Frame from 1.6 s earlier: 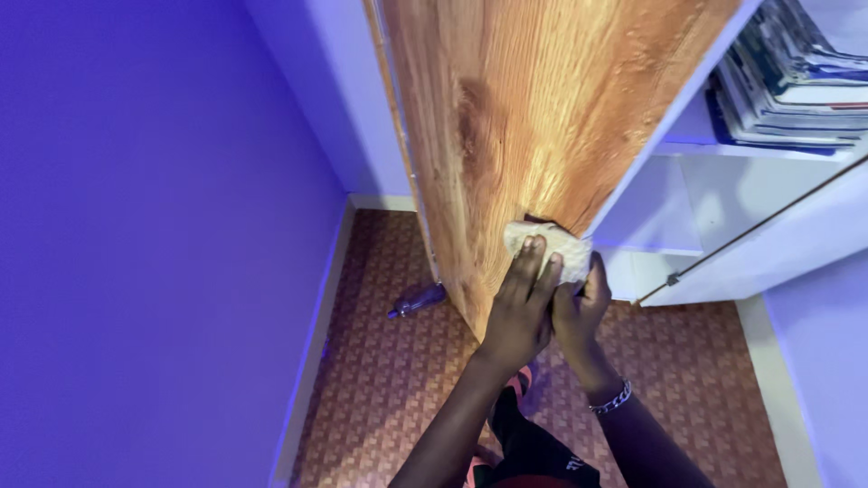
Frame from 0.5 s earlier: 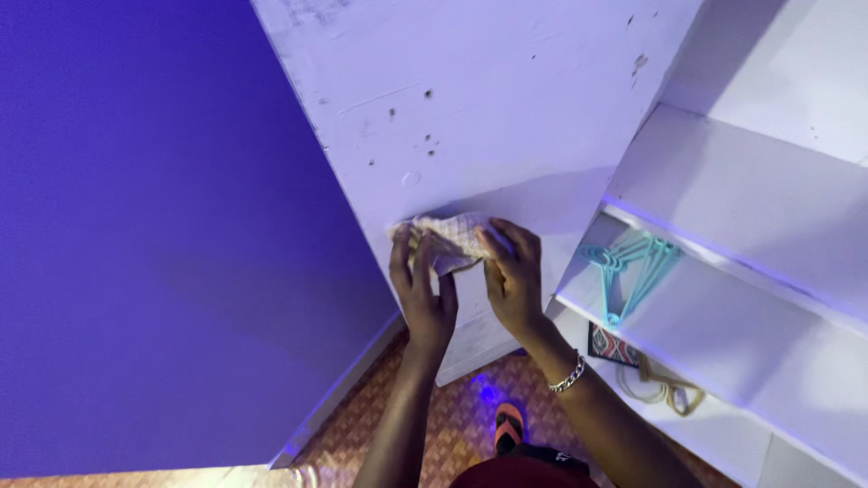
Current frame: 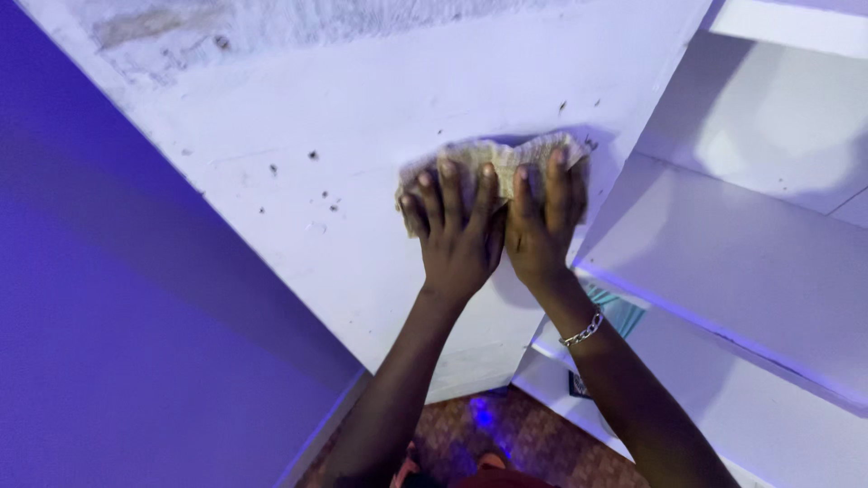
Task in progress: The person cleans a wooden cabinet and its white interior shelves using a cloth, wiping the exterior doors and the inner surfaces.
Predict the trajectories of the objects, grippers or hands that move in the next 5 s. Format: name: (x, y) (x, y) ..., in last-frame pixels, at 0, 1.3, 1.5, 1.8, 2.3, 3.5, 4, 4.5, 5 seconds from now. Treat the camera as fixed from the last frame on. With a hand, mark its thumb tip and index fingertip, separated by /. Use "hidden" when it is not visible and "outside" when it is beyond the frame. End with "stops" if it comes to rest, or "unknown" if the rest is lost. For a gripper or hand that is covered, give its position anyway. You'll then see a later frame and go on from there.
beige checked cloth: (495, 179) (487, 143) (489, 127) (466, 155) (436, 104) (549, 257) (487, 175) (480, 261) (547, 275)
left hand: (498, 215)/(485, 176) (479, 177)/(470, 124) (476, 166)/(475, 116) (463, 182)/(452, 135) (440, 131)/(420, 79) (537, 276)/(546, 248) (479, 194)/(471, 158) (482, 282)/(467, 248) (533, 298)/(541, 273)
right hand: (515, 201)/(521, 171) (487, 171)/(504, 132) (486, 161)/(509, 116) (463, 181)/(477, 139) (434, 130)/(438, 83) (544, 277)/(577, 267) (492, 204)/(502, 176) (487, 291)/(486, 265) (544, 299)/(573, 286)

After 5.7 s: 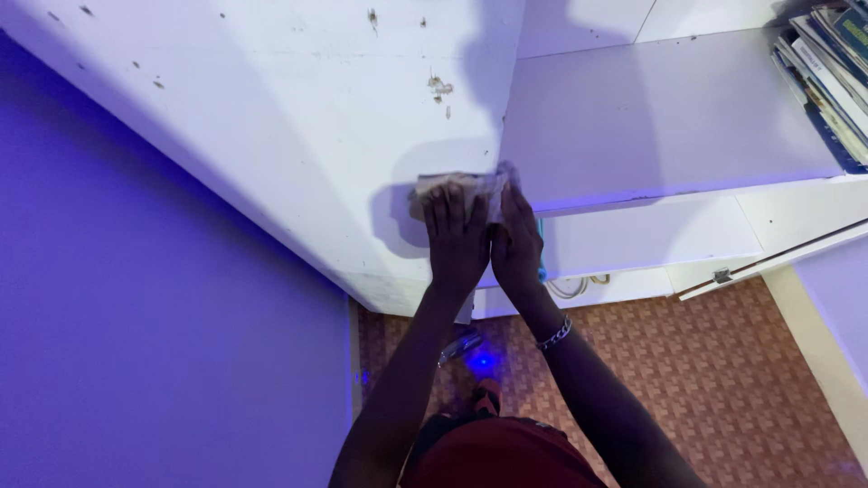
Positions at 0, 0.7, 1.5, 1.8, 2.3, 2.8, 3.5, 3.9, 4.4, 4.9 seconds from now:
beige checked cloth: (468, 195) (579, 18) outside outside outside outside outside outside outside outside
left hand: (492, 222)/(480, 190) (599, 66)/outside outside outside outside outside outside outside outside outside
right hand: (503, 221)/(508, 186) (619, 65)/outside outside outside outside outside outside outside outside outside

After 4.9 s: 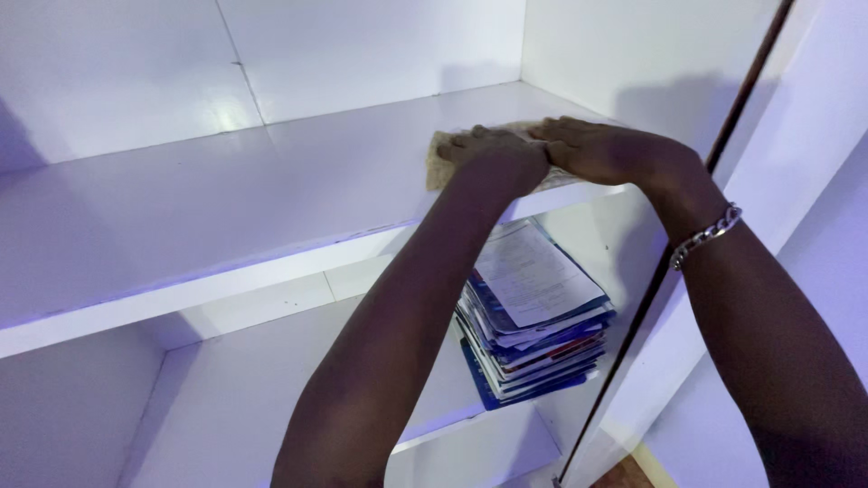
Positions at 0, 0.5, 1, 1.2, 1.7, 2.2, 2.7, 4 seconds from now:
beige checked cloth: (505, 156) (469, 183) (542, 174) (587, 196) (581, 189) (529, 224) (66, 227) outside
left hand: (544, 147)/(516, 131) (512, 172)/(486, 162) (572, 155)/(537, 145) (592, 214)/(573, 167) (594, 196)/(582, 154) (519, 254)/(524, 197) (59, 280)/(11, 197) outside
right hand: (540, 144)/(539, 126) (506, 170)/(493, 148) (581, 152)/(584, 160) (606, 212)/(629, 164) (603, 191)/(622, 154) (550, 242)/(569, 179) (97, 277)/(41, 181) outside/(8, 119)

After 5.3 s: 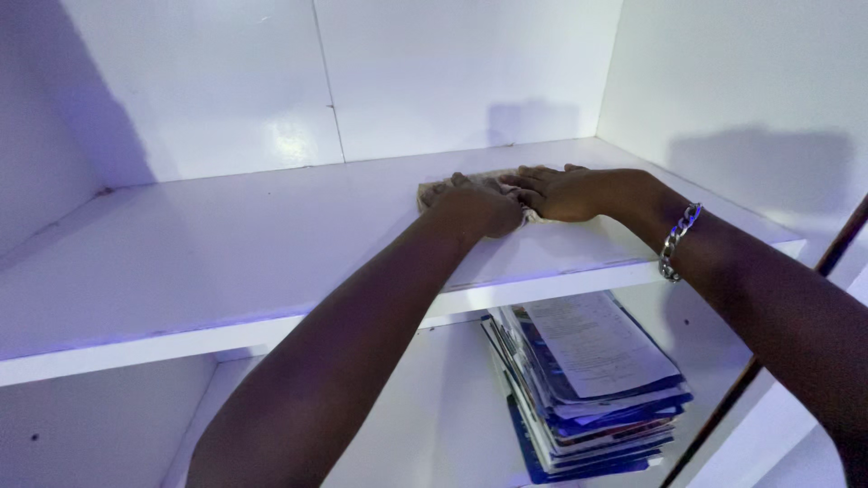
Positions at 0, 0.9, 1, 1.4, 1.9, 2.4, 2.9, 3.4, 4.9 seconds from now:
beige checked cloth: (488, 197) (629, 262) (581, 281) (395, 324) (452, 320) outside outside (302, 184) (595, 230)
left hand: (519, 198)/(494, 175) (611, 295)/(631, 240) (562, 309)/(585, 257) (389, 355)/(382, 302) (451, 342)/(449, 293) outside outside (297, 160)/(301, 151) (616, 240)/(584, 210)
right hand: (517, 193)/(507, 175) (617, 307)/(670, 238) (583, 326)/(628, 259) (453, 353)/(426, 303) (460, 342)/(456, 287) outside outside (300, 173)/(305, 155) (619, 217)/(615, 205)

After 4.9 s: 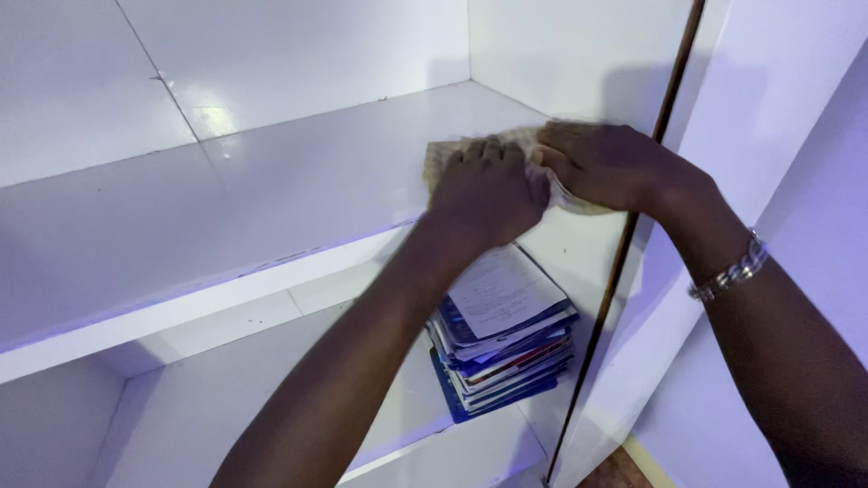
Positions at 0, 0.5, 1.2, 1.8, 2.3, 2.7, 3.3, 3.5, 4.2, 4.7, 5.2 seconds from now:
beige checked cloth: (522, 167) (376, 237) (271, 273) (114, 295) outside outside outside outside outside outside outside
left hand: (541, 181)/(512, 142) (360, 266)/(362, 212) (277, 301)/(258, 248) (126, 326)/(87, 272) outside outside outside outside outside outside outside
right hand: (545, 153)/(547, 133) (395, 282)/(391, 209) (277, 283)/(299, 243) (112, 308)/(127, 258) outside outside outside outside outside outside outside

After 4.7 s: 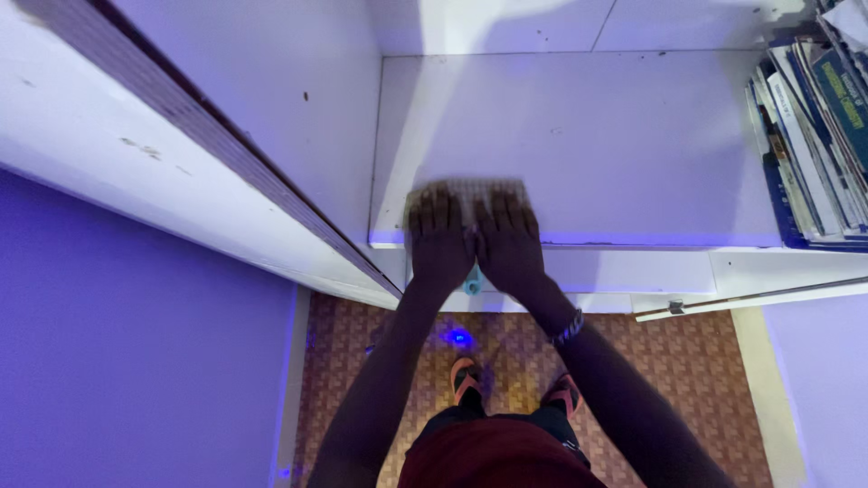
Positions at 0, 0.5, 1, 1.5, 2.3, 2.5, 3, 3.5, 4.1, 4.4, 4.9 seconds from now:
beige checked cloth: (468, 206) (494, 209) (453, 186) (476, 202) (416, 156) (425, 127) (524, 168) (563, 171) (610, 180) (637, 194) (690, 179)
left hand: (470, 230)/(450, 194) (498, 223)/(479, 188) (459, 201)/(434, 165) (484, 213)/(462, 177) (417, 162)/(396, 130) (429, 135)/(407, 106) (527, 175)/(509, 139) (565, 178)/(550, 140) (613, 190)/(598, 153) (641, 209)/(622, 174) (691, 197)/(676, 158)
right hand: (478, 237)/(481, 202) (504, 229)/(514, 196) (457, 205)/(468, 169) (485, 223)/(496, 193) (426, 175)/(428, 145) (439, 145)/(440, 116) (533, 187)/(544, 160) (572, 185)/(584, 158) (626, 192)/(633, 161) (649, 212)/(657, 181) (708, 192)/(722, 160)

